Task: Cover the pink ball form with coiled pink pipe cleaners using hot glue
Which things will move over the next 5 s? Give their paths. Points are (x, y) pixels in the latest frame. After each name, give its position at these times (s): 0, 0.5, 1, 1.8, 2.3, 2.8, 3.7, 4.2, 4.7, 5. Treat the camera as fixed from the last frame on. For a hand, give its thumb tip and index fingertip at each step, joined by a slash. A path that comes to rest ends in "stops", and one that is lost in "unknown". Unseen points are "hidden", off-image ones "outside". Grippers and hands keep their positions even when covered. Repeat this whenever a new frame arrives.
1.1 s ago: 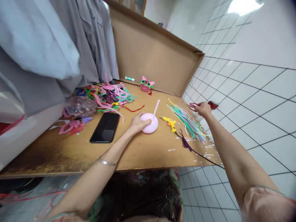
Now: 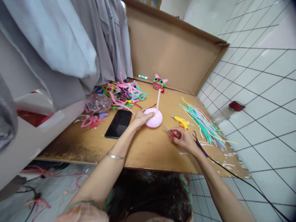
red-handled scissors: (172, 133) (171, 125) (163, 119) (163, 120) (174, 116) (195, 130) (198, 127) stops
short pink pipe cleaner end: (159, 99) (159, 99) (160, 99) (161, 100) (177, 113) stops
right hand: (171, 137)/(169, 133) (166, 128)/(167, 122) (159, 123)/(160, 116) (159, 123)/(161, 119) (171, 116)/(173, 114) (196, 125)/(197, 124) (161, 118)/(163, 118) (160, 119)/(162, 118) (160, 119)/(159, 119) (161, 118)/(159, 119)

